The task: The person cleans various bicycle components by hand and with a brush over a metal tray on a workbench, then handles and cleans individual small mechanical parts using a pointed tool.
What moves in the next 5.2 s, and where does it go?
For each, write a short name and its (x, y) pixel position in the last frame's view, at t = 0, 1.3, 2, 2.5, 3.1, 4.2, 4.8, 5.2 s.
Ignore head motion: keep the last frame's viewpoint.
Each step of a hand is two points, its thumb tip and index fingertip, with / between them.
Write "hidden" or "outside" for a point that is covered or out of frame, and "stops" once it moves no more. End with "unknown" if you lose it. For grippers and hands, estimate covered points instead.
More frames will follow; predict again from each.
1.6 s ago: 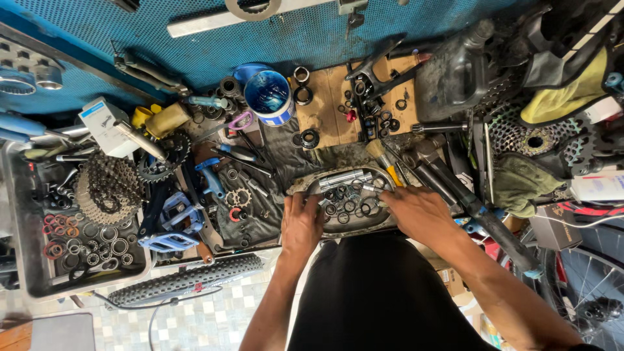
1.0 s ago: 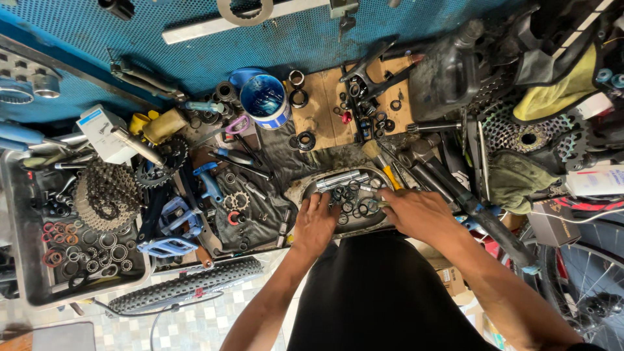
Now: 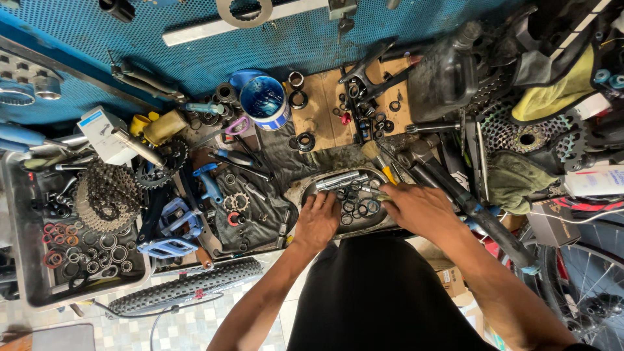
small cleaning brush: (378, 195) (370, 195) (364, 192) (363, 193) (355, 193) (360, 199) (368, 211) (360, 193)
small dark bearing ring: hidden (336, 191) (335, 196) (336, 197) (337, 198) (342, 204) (337, 197) (342, 200)
left hand: (332, 218)/(334, 206) (335, 201)/(336, 193) (335, 199)/(336, 189) (336, 200)/(336, 190) (336, 202)/(336, 194) (331, 204)/(336, 197) (327, 199)/(331, 199) (335, 202)/(340, 200)
right hand: (385, 204)/(384, 190) (364, 201)/(364, 189) (355, 198)/(356, 188) (355, 198)/(356, 190) (351, 199)/(355, 194) (357, 205)/(357, 195) (370, 219)/(373, 205) (351, 200)/(358, 186)

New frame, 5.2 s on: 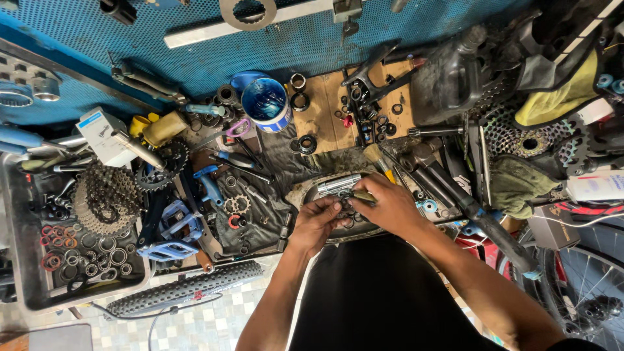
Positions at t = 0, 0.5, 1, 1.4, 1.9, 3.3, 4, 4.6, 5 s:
small cleaning brush: (362, 195) (374, 193) (376, 190) (385, 184) (377, 199) (376, 190) (371, 195) (368, 196) (358, 193)
large metal bearing ring: hidden hidden hidden hidden (332, 202) (351, 202) (344, 197) stops
left hand: (337, 204)/(342, 202) (337, 204)/(340, 203) (344, 221)/(341, 214) (365, 223)/(365, 220) (340, 206)/(340, 200) (346, 201)/(351, 195) (342, 199)/(345, 195) (342, 203)/(341, 198) (339, 196)/(347, 198)
right hand: (352, 203)/(360, 189) (365, 199)/(369, 190) (378, 200)/(382, 189) (386, 193)/(386, 178) (381, 208)/(380, 195) (364, 198)/(366, 195) (365, 201)/(365, 188) (361, 202)/(364, 193) (358, 201)/(361, 189)

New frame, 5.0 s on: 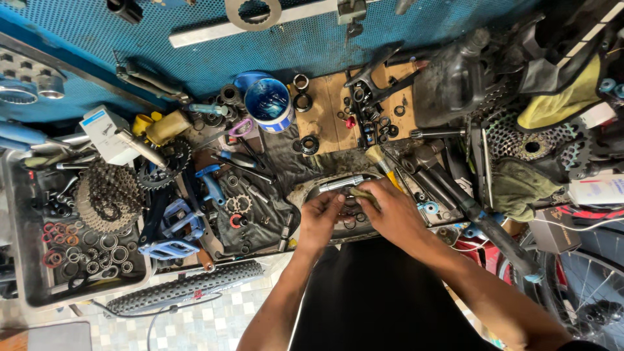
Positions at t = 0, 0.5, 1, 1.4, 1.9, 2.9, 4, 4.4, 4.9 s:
small cleaning brush: (360, 193) (368, 198) (376, 195) stops
olive-green work glove: (522, 187) (522, 187) (522, 187) (522, 187) (522, 187) (522, 187) (512, 194) (559, 186) (585, 165)
large metal bearing ring: (346, 198) (348, 202) (330, 195) (331, 195) (330, 195) stops
left hand: (341, 195)/(349, 198) (334, 198)/(340, 203) (325, 194)/(329, 195) (324, 194)/(332, 200) (328, 197)/(328, 199) (324, 192)/(320, 187) (321, 194)/(326, 186) stops
right hand: (360, 200)/(363, 189) (362, 204)/(364, 192) (388, 213)/(380, 199) (392, 208)/(384, 193) (381, 219)/(376, 210) (462, 184)/(465, 170) (507, 197)/(514, 176) (585, 162)/(610, 151) (616, 135)/(623, 130)

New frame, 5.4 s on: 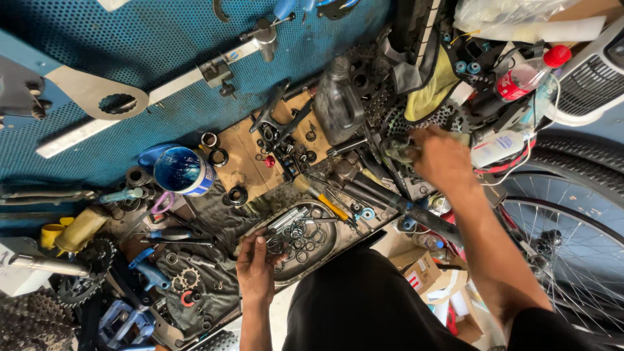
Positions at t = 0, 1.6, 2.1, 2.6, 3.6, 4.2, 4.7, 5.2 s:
purple-handled scissors: (154, 213) (154, 213) (154, 213) (154, 213) (144, 215) (195, 206) (318, 222) (312, 219)
yellow and grey work glove: (432, 88) hidden hidden hidden hidden (408, 93) stops
large metal bearing ring: (270, 241) (270, 247) (271, 251) (267, 251) (267, 259) (238, 260) (267, 222) (278, 217)
left hand: (259, 239)/(264, 230) (268, 245)/(274, 237) (270, 250)/(267, 237) (264, 251)/(266, 236) (274, 259)/(265, 244) (213, 262)/(237, 243) (252, 222)/(263, 214) (264, 214)/(275, 206)

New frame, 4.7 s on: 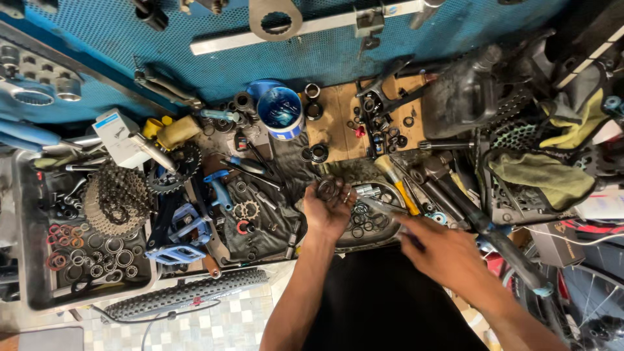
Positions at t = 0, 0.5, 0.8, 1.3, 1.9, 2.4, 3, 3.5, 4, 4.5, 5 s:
purple-handled scissors: (390, 211) (385, 205) (379, 205) (371, 207) (375, 219) (379, 209) (383, 220) (411, 221) (351, 208) (391, 185) (389, 206)
large metal bearing ring: (331, 189) (343, 189) (341, 191) (336, 188) (336, 190) (332, 189) (335, 190) (328, 189) (354, 188) (339, 184) (336, 184)
left hand: (316, 183)/(331, 180) (331, 181)/(346, 178) (329, 181)/(345, 176) (326, 177)/(338, 182) (325, 177)/(338, 182) (323, 172)/(338, 184) (328, 174)/(343, 187) (295, 163)/(336, 177) (317, 160)/(367, 168) (314, 170)/(343, 171) (314, 163)/(343, 172)
right hand: (401, 239)/(393, 211) (397, 233)/(387, 209) (393, 236)/(384, 212) (381, 237)/(374, 213) (387, 231)/(375, 218) (394, 238)/(381, 214) (390, 232)/(377, 215) (411, 239)/(405, 218) (367, 208)/(365, 197) (392, 226)/(396, 185) (398, 236)/(389, 213)

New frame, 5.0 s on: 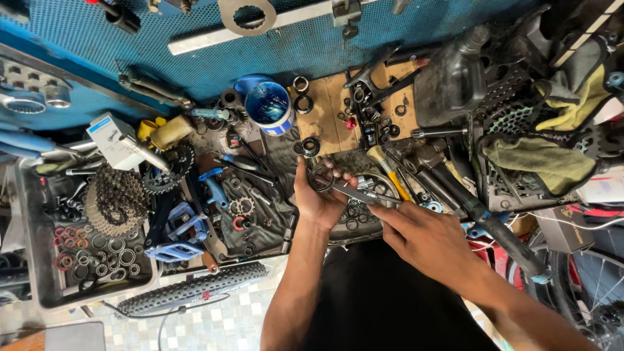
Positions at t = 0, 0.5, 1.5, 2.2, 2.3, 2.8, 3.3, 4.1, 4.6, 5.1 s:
purple-handled scissors: (371, 200) (365, 197) (364, 211) (359, 203) (356, 202) (365, 213) (373, 191) (365, 188) (379, 194) (428, 166)
left hand: (297, 159)/(327, 165) (314, 160)/(330, 170) (312, 161)/(324, 175) (312, 162)/(327, 168) (312, 161)/(327, 169) (309, 160)/(327, 168) (296, 155)/(330, 161) (302, 158)/(330, 163) (309, 164)/(329, 171) (375, 222)/(370, 207)
right hand: (386, 229)/(374, 206) (384, 229)/(372, 205) (376, 232)/(367, 209) (373, 230)/(362, 209) (374, 233)/(362, 211) (382, 228)/(366, 211) (399, 219)/(387, 193) (387, 215)/(376, 193) (405, 215)/(392, 191) (444, 194)/(444, 165)

